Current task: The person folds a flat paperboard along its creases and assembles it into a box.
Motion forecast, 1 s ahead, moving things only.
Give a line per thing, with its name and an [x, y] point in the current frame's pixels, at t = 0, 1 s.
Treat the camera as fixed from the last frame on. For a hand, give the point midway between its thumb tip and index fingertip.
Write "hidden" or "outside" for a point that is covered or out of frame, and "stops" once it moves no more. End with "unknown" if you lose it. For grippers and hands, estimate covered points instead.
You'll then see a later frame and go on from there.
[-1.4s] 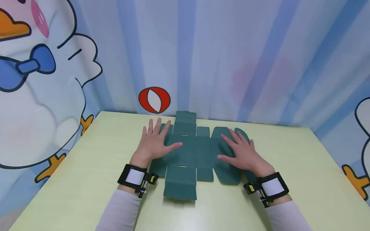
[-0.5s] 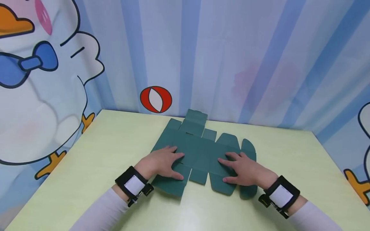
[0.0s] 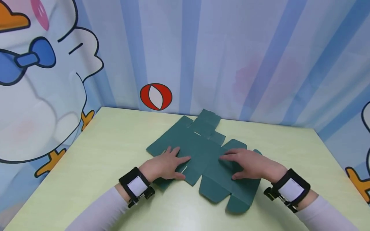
left hand: [187, 164] [196, 167]

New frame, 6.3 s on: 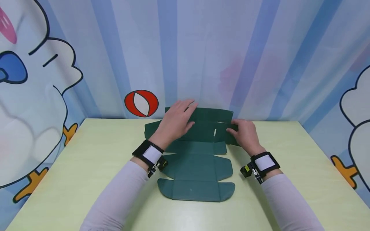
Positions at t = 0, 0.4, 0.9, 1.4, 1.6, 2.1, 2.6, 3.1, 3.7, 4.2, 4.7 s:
left hand: [195, 113] [195, 113] [192, 115] [191, 122] [192, 124] [193, 128] stops
right hand: [225, 126] [225, 127] [225, 128] [224, 127] [224, 127] [226, 127] [224, 130] [220, 132] [216, 133] [212, 131] [214, 128]

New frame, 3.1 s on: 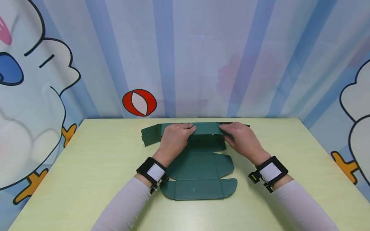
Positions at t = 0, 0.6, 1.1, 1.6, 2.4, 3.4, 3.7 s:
right hand: [219, 130] [215, 132] [211, 130] [213, 126] [212, 126] [222, 137] [221, 141]

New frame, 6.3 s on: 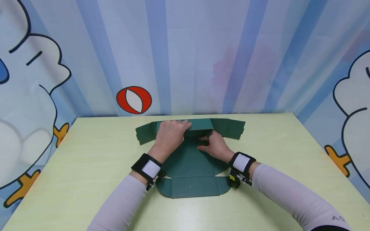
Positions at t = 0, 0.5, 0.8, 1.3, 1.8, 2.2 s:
right hand: [198, 140] [200, 139] [205, 139] [214, 133] [220, 121] [226, 122]

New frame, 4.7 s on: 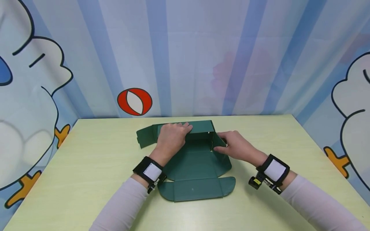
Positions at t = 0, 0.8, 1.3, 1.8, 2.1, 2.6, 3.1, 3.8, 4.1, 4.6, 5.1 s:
right hand: [209, 142] [209, 143] [203, 138] [205, 135] [206, 132] [207, 131] [208, 130] [210, 129] [209, 129] [201, 126] [200, 127]

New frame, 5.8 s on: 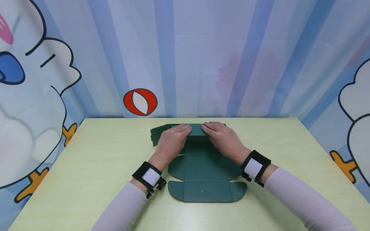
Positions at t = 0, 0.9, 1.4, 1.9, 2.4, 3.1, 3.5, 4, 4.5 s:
left hand: [190, 130] [185, 131] [187, 134] [190, 132] [190, 130] [191, 129] [191, 129] [188, 131] [177, 134]

